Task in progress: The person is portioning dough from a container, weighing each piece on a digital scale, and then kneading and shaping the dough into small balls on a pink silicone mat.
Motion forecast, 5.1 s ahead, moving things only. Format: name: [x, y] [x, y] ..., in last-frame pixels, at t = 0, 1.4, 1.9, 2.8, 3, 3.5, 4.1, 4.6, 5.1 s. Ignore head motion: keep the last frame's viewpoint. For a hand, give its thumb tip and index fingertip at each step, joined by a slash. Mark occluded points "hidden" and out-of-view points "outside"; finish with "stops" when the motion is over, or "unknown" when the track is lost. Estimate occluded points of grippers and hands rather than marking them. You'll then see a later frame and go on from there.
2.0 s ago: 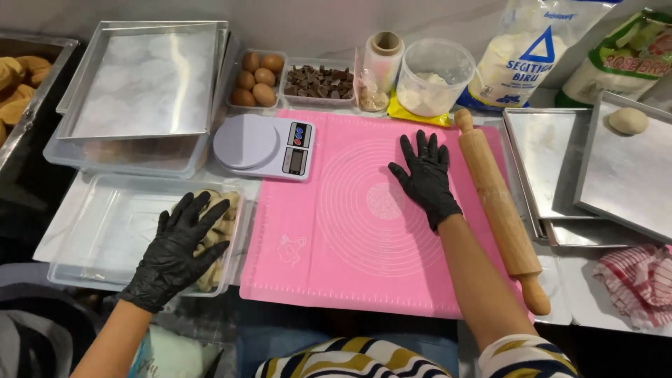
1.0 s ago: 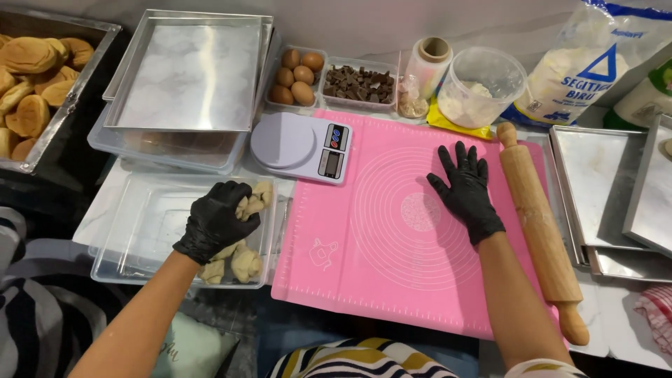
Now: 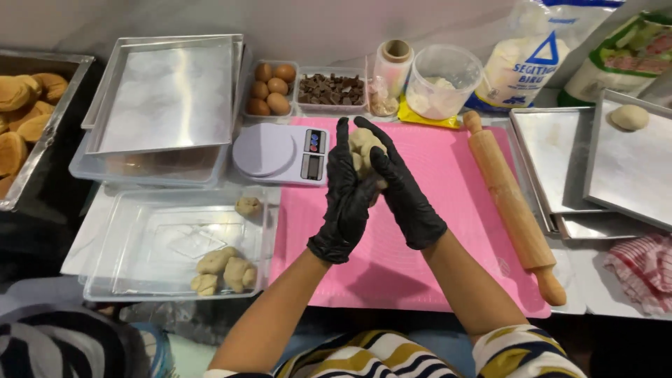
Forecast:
large lump of dough: [364, 155] [385, 168] [408, 181] [401, 188] [398, 187] [393, 182] [377, 191] [393, 187] [391, 186]
cluster of dough pieces: [224, 272] [224, 272] [224, 272] [224, 272] [224, 272] [224, 272] [224, 272] [240, 261] [229, 261]
left hand: [383, 171]/[364, 143] [364, 154]/[371, 143] [401, 174]/[404, 153] [399, 163]/[386, 172] [394, 160]/[386, 175] [387, 177]/[379, 159] [257, 218]/[247, 198] [262, 273]/[243, 238] [242, 276]/[240, 247]
right hand: [373, 144]/[372, 114] [377, 164]/[389, 161] [395, 209]/[403, 152] [378, 210]/[396, 180] [383, 213]/[398, 178] [388, 209]/[392, 166] [364, 206]/[364, 170] [358, 219]/[356, 194] [351, 215]/[352, 192]

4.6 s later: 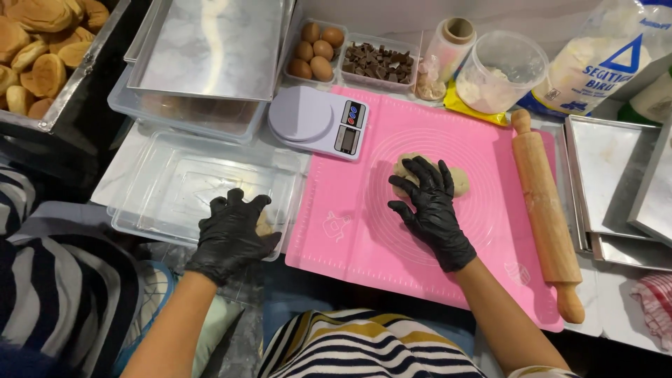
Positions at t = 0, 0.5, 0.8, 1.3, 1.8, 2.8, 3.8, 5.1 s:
large lump of dough: [428, 176] [427, 176] [428, 180] [428, 180] [428, 180] [445, 183] [447, 180] [444, 177]
cluster of dough pieces: [261, 224] [250, 221] [241, 216] [241, 230] [217, 202] hidden hidden hidden
left hand: [282, 239]/[267, 202] [262, 239]/[262, 210] [253, 223]/[251, 194] [251, 259]/[241, 215] [243, 227]/[241, 194] [458, 159]/[455, 146] [460, 171]/[459, 149] [440, 170]/[454, 148]
right hand: [387, 203]/[390, 178] [381, 198]/[387, 174] [295, 232]/[283, 196] [277, 232]/[281, 201] [280, 231]/[290, 198] [483, 134]/[476, 125] [507, 55]/[511, 48] [507, 67]/[518, 59]

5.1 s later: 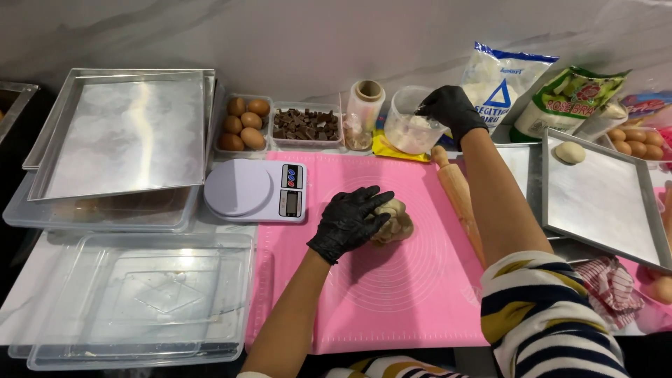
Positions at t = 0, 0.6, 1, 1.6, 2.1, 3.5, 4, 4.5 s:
left hand: [384, 216]/[390, 194] [384, 219]/[387, 199] [384, 220]/[383, 195] [350, 185]/[368, 181] [338, 176]/[370, 177] [359, 188]/[379, 187] [360, 194]/[376, 186] [362, 198]/[377, 190]
right hand: [417, 114]/[424, 105] [394, 111]/[398, 112] [429, 147]/[420, 144] [401, 186]/[398, 184] [387, 182]/[371, 182] [411, 124]/[404, 115] [397, 118]/[394, 117] [434, 138]/[424, 131]

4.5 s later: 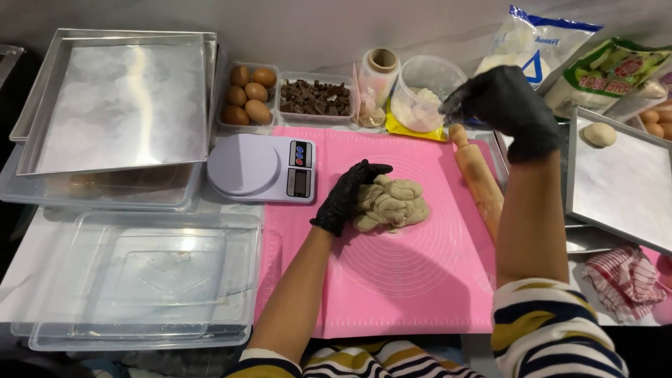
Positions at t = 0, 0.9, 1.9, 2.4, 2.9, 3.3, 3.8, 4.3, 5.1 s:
left hand: [375, 179]/[390, 170] [361, 154]/[384, 163] [355, 153]/[387, 166] [342, 150]/[382, 163] [348, 152]/[385, 166] [344, 151]/[382, 163] [343, 152]/[381, 164] [352, 148]/[382, 161] [354, 152]/[385, 163]
right hand: [457, 114]/[447, 106] [425, 164]/[418, 163] [408, 156]/[408, 142] [452, 142]/[450, 153] [454, 154]/[452, 147] [429, 169]/[428, 162] [403, 183]/[404, 183] [386, 194]/[393, 194] [402, 168]/[403, 161]

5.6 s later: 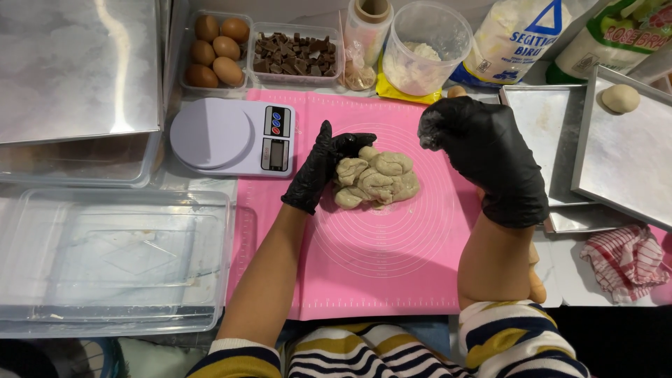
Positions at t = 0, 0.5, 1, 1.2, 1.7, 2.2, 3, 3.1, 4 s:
large lump of dough: [376, 178] [376, 178] [376, 178] [376, 178] [376, 178] [376, 178] [361, 188] [363, 187] [373, 183]
left hand: [330, 120]/[370, 134] [330, 121]/[374, 139] [330, 120]/[373, 138] [330, 121]/[374, 139] [331, 122]/[374, 140] [337, 126]/[370, 134] [383, 153]/[376, 137] [383, 149]/[377, 137] [382, 161]/[361, 156]
right hand: [423, 128]/[425, 127] [451, 114]/[440, 112] [447, 129]/[468, 132] [461, 118]/[443, 124] [453, 125]/[452, 119] [421, 133]/[417, 127] [362, 149]/[373, 151] [363, 145]/[374, 149] [374, 180]/[374, 142]

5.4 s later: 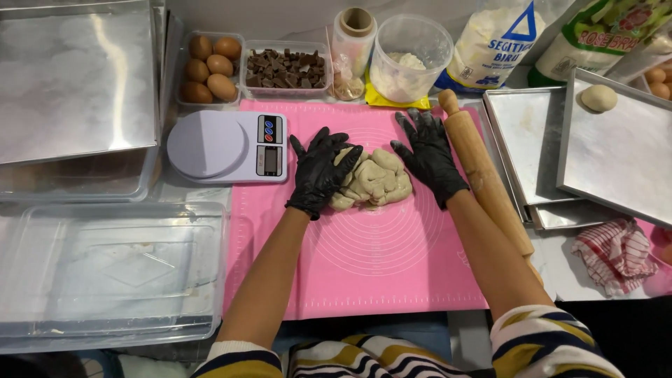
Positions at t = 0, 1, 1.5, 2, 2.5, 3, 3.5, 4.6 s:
large lump of dough: [371, 178] [362, 177] [362, 175] [369, 165] [362, 163] [363, 158] [361, 156] [353, 161]
left hand: [360, 151]/[353, 147] [354, 153]/[353, 137] [364, 157]/[361, 125] [356, 154]/[360, 131] [360, 148]/[357, 138] [348, 125]/[345, 141] [347, 122]/[344, 129] [352, 123]/[355, 115]
right hand: [394, 144]/[399, 114] [360, 183]/[362, 139] [365, 202]/[364, 149] [367, 183]/[367, 143] [366, 146]/[366, 146] [376, 127]/[378, 140] [367, 128]/[370, 130] [352, 134]/[356, 135]

